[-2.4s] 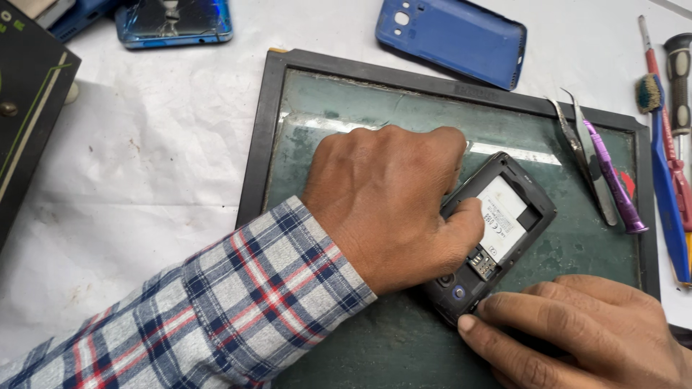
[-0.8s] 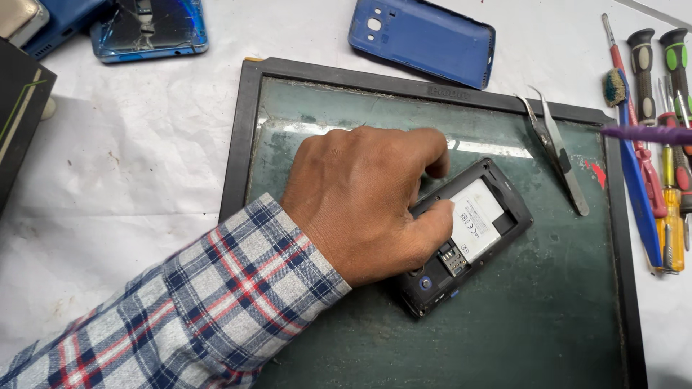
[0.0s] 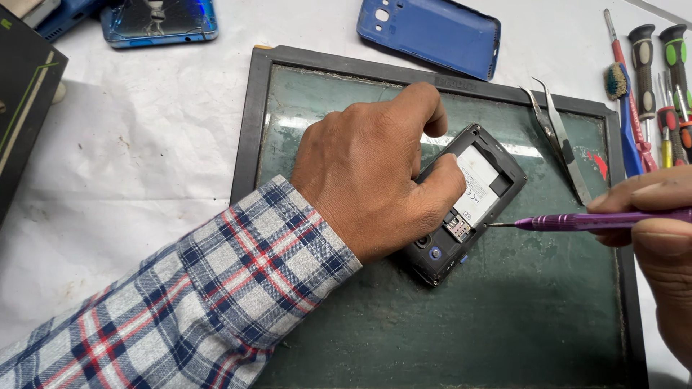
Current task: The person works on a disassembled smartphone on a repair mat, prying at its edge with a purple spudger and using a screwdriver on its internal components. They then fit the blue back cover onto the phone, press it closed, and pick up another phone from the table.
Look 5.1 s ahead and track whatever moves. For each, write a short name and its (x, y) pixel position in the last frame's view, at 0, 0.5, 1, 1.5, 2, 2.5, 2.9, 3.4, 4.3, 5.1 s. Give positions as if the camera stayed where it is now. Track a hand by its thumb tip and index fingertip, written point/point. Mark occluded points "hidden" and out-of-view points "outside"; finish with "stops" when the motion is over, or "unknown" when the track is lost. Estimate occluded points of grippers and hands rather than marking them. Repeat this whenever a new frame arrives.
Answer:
black disassembled smartphone: (460, 204) (459, 206) (456, 205) (460, 202) (461, 202) (461, 202) (455, 207) (476, 167) (482, 201) (486, 200)
purple precision screwdriver: (600, 221) (598, 218) (587, 226) (572, 301) (567, 313) (567, 305) (571, 300) (576, 302) (538, 283) (516, 282)
left hand: (445, 160)/(426, 132) (445, 165)/(428, 133) (442, 168)/(426, 134) (444, 166)/(431, 132) (445, 165)/(433, 132) (455, 178)/(454, 148) (481, 271)/(503, 242) (491, 319)/(486, 287) (472, 167)/(459, 146) (481, 179)/(462, 155)
right hand: (654, 225)/(631, 203) (643, 218)/(620, 206) (622, 231)/(619, 226) (610, 300)/(605, 268) (584, 318)/(579, 288) (580, 309)/(576, 289) (572, 302)/(575, 287) (556, 303)/(568, 287) (583, 300)/(574, 277) (551, 299)/(537, 261)

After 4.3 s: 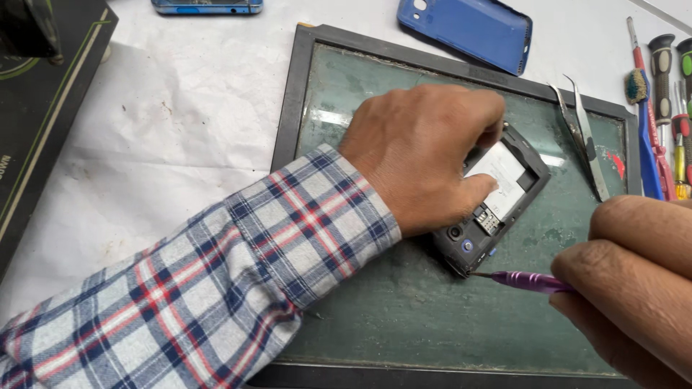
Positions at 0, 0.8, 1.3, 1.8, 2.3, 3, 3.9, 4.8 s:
purple precision screwdriver: (541, 283) (520, 280) (512, 278) (523, 278) (506, 280) (515, 281) (527, 282) (519, 281)
left hand: (483, 166)/(472, 144) (491, 179)/(473, 154) stops
right hand: (582, 302)/(575, 279) (551, 300)/(540, 263) (538, 304)/(521, 258) (539, 301)/(555, 270) (535, 304)/(525, 270) (539, 304)/(527, 264) (539, 307)/(525, 258) (535, 294)/(531, 262)

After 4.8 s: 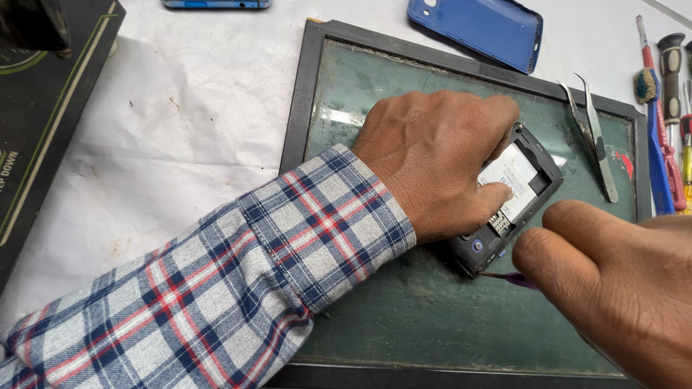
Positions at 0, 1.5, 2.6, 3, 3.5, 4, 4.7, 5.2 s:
black disassembled smartphone: (500, 198) (501, 214) (463, 205) (368, 173) (395, 170) stops
purple precision screwdriver: (521, 280) hidden (588, 232) (587, 242) (581, 243) (604, 244) (561, 249) (564, 251)
left hand: (495, 181)/(477, 152) (447, 223)/(492, 158) (465, 240)/(467, 169) (473, 230)/(501, 219) (518, 263)/(518, 228) (541, 242)/(536, 236) (510, 238)/(516, 223) (504, 241)/(509, 226)

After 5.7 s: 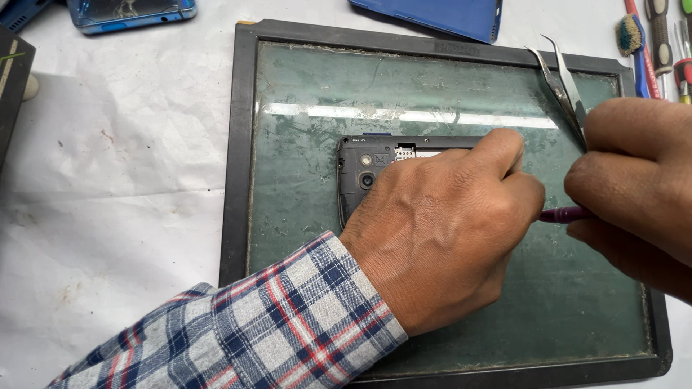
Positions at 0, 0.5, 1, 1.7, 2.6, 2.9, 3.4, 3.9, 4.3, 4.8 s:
left hand: (500, 221)/(492, 216) (499, 222)/(499, 210) (500, 222)/(491, 215) (497, 223)/(492, 215) (496, 225)/(494, 214) (502, 222)/(494, 213) (501, 225)/(507, 208) (491, 242)/(495, 205) (489, 239)/(505, 191) (491, 227)/(519, 171)
right hand: (594, 250)/(593, 215) (582, 237)/(564, 207) (583, 249)/(592, 222) (574, 242)/(579, 214) (568, 234)/(563, 204) (568, 241)/(584, 220) (571, 228)/(550, 193) (573, 234)/(574, 210) (576, 232)/(559, 196) (575, 236)/(587, 221)

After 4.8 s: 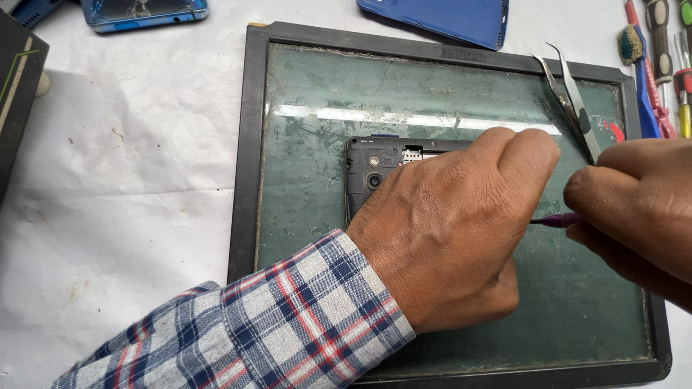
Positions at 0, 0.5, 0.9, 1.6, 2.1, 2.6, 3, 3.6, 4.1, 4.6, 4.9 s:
black disassembled smartphone: (393, 163) (393, 164) (393, 164) (393, 166) (390, 173) (387, 176) (385, 173) (344, 176) (361, 191) (398, 202) (414, 186)
purple precision screwdriver: (560, 220) (566, 222) (561, 221) (555, 224) (542, 233) (535, 237) (576, 221) (537, 200) (535, 195) (530, 200) (530, 187)
left hand: (493, 231)/(521, 176) (497, 228)/(523, 172) (496, 227)/(524, 172) (491, 235)/(518, 177) (486, 238)/(508, 187) (476, 240)/(497, 196) (471, 235)/(490, 200) (475, 239)/(468, 166) (468, 265)/(471, 203) (484, 249)/(476, 217) (483, 275)/(491, 237)
right hand: (574, 242)/(586, 227) (576, 230)/(558, 200) (572, 240)/(587, 226) (571, 243)/(564, 212) (566, 248)/(556, 223) (566, 254)/(572, 235) (559, 239)/(566, 213) (528, 207)/(536, 185) (527, 202)/(533, 181) (520, 208)/(525, 185) (534, 206)/(546, 178)

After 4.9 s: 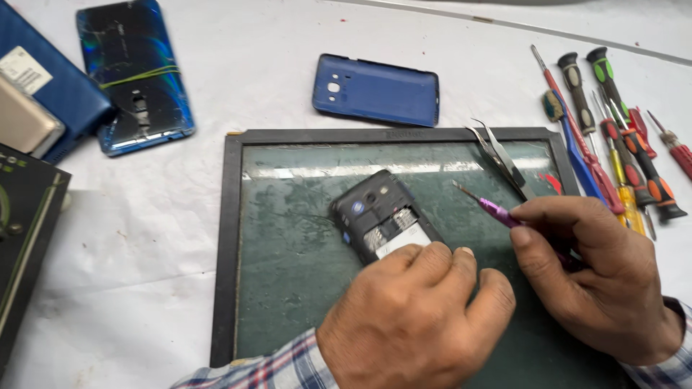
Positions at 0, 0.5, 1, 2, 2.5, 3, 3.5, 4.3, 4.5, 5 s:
black disassembled smartphone: (398, 236) (421, 220) (422, 214) (432, 215) (433, 215) (434, 199) (433, 192) (439, 195) stops
purple precision screwdriver: (514, 221) (548, 222) (602, 238) (605, 286) (604, 288) (591, 288) (519, 282) (491, 281) stops
left hand: (474, 318)/(476, 278) (427, 321)/(484, 250) (413, 294)/(467, 236) (434, 297)/(482, 238) (435, 299)/(481, 243) (515, 312)/(513, 282) (463, 301)/(490, 265) (419, 283)/(459, 245) stops
right hand: (521, 240)/(526, 212) (537, 231)/(540, 208) (633, 246)/(608, 221) (570, 301)/(568, 257) (563, 302)/(564, 257) (526, 309)/(551, 262) (562, 313)/(548, 284) (531, 304)/(564, 274) (552, 303)/(532, 254) (573, 281)/(561, 257)

